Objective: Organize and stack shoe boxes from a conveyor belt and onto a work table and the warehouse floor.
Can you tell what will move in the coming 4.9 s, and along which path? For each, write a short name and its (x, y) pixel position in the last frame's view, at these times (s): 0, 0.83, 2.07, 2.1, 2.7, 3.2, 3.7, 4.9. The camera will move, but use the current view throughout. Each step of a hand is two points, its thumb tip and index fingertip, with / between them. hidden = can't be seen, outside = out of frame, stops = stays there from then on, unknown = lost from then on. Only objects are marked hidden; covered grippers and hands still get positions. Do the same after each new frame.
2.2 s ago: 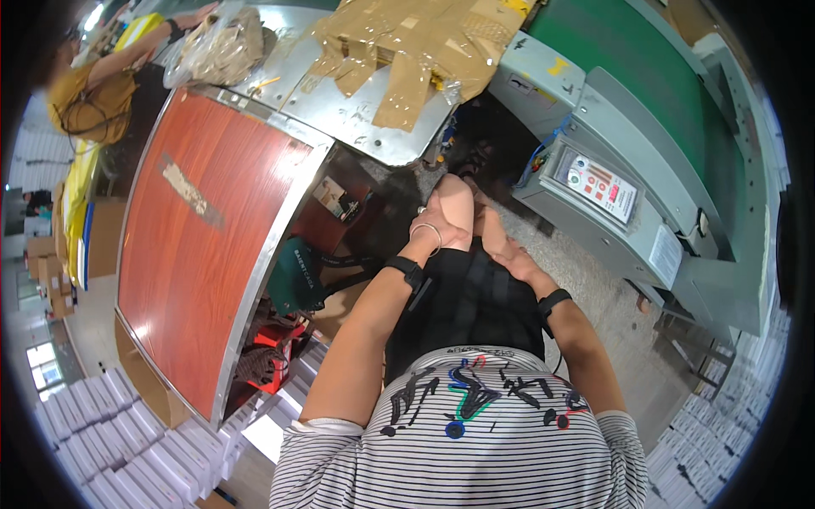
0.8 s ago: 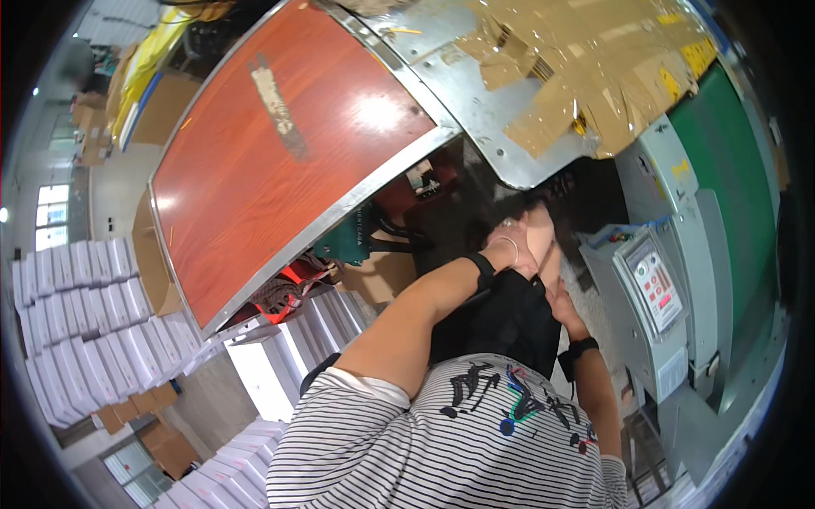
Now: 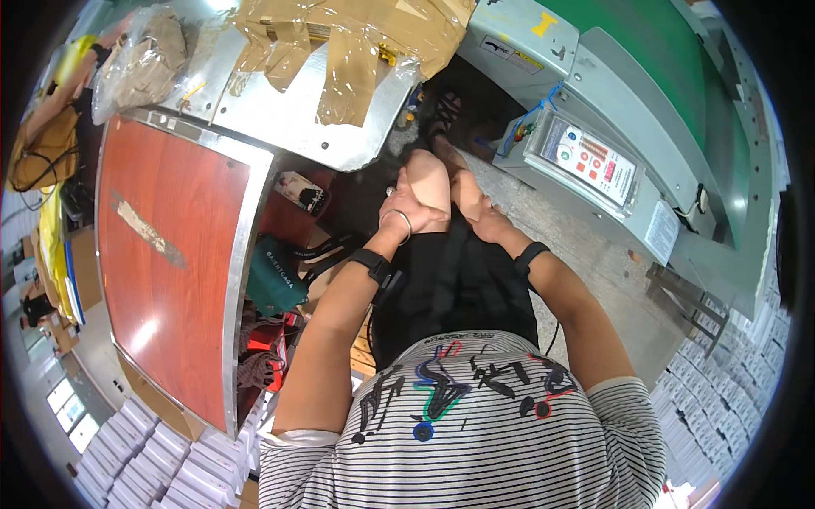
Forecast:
left hand: (440, 219)/(396, 171) (461, 241)/(418, 175) (385, 355)/(410, 352) (385, 356)/(410, 352) (408, 342)/(397, 331) (433, 314)/(383, 271) (425, 313)/(428, 274) (346, 200)/(309, 194)
right hand: (467, 219)/(487, 198) (478, 213)/(481, 192) (514, 291)/(508, 282) (513, 292)/(508, 282) (503, 306)/(503, 284) (500, 300)/(506, 269) (489, 293)/(487, 253) (486, 302)/(489, 261)

